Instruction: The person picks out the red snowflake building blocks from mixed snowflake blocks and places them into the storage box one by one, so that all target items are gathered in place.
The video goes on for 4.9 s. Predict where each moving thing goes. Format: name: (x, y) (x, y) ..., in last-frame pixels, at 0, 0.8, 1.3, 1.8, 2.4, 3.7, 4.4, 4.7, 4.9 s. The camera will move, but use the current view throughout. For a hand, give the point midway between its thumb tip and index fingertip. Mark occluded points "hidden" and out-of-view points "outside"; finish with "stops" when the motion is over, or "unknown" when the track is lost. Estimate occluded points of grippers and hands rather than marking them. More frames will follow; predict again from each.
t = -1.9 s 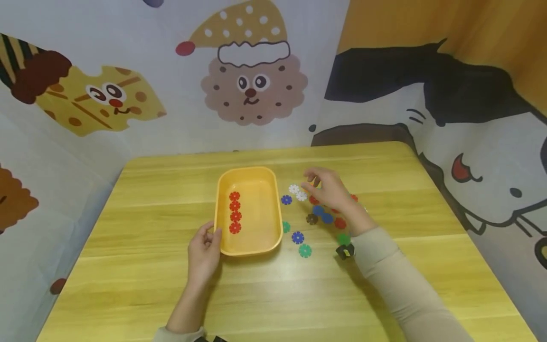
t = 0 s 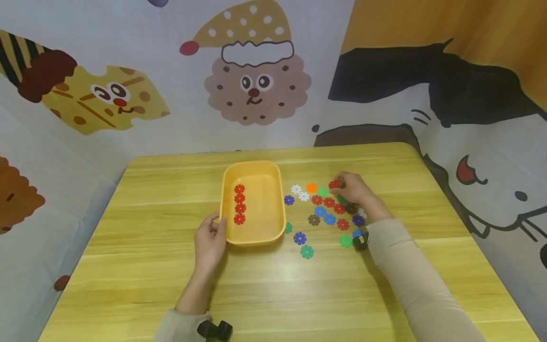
red snowflake block: (335, 184) (310, 181) (286, 187) (266, 196) (254, 200) (239, 227) stops
right hand: (334, 185) (310, 183) (284, 190) (265, 198) (252, 202) (240, 224) (274, 189) (297, 184) (302, 186)

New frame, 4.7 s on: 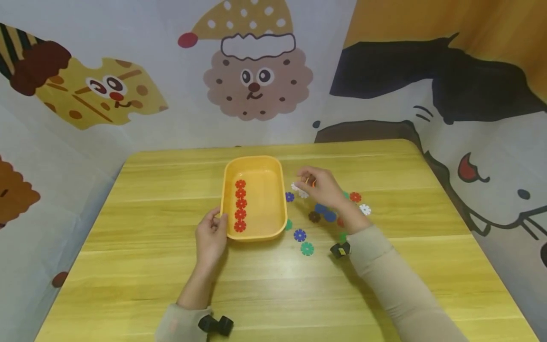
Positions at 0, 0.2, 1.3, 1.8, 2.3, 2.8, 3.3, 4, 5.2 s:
red snowflake block: hidden hidden (318, 196) (315, 192) (308, 186) (301, 177) (278, 176) (258, 177) (258, 185)
right hand: (297, 181) (303, 184) (318, 197) (313, 196) (307, 189) (299, 180) (276, 178) (256, 177) (266, 169)

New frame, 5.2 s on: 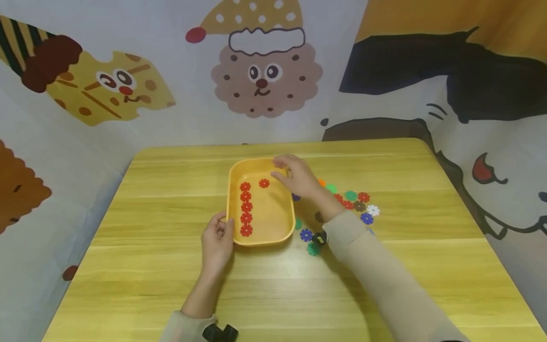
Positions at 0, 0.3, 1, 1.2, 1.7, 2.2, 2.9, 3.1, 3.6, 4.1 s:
red snowflake block: (338, 198) (338, 198) (338, 198) (338, 198) (338, 198) (337, 198) (335, 194) (330, 192) (315, 185) (294, 180)
right hand: (273, 167) (294, 168) (320, 184) (325, 189) (337, 198) (337, 200) (334, 198) (328, 194) (314, 189) (293, 183)

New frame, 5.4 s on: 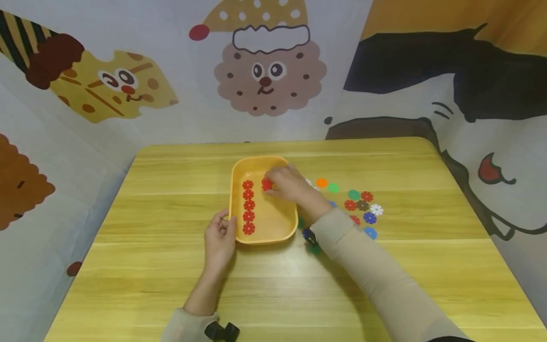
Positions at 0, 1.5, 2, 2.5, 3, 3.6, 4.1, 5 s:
right hand: (266, 188) (289, 178) (309, 178) (326, 185) (339, 193) (351, 208) (353, 209) (347, 209)

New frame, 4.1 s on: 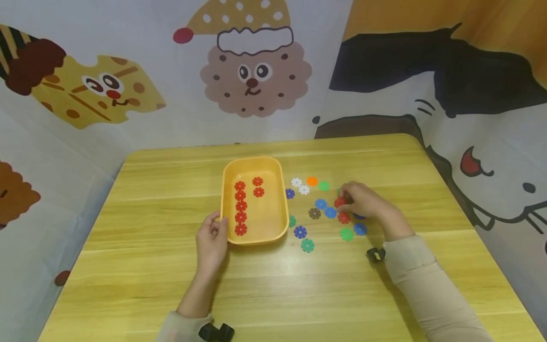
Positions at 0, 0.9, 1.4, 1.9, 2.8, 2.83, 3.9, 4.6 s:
red snowflake block: (339, 202) (335, 203) (336, 200) (333, 196) (306, 187) (304, 187) (268, 187) (258, 197)
right hand: (342, 206) (336, 206) (335, 204) (331, 203) (303, 190) (302, 190) (264, 190) (256, 203)

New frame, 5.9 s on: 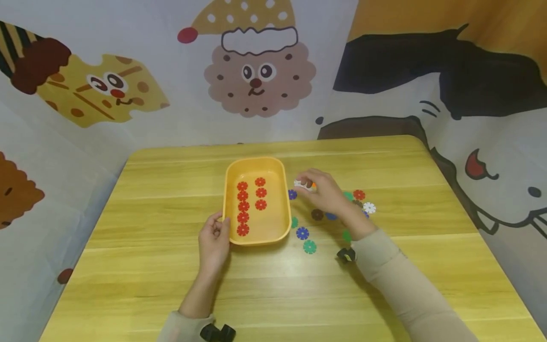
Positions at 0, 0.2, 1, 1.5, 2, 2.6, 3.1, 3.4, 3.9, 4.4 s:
red snowflake block: (347, 221) (347, 221) (347, 221) (347, 221) (347, 220) (347, 214) (349, 213) (347, 211) (344, 208) (341, 205)
right hand: (297, 185) (302, 187) (321, 200) (340, 210) (346, 219) (347, 218) (349, 218) (348, 217) (345, 214) (340, 212)

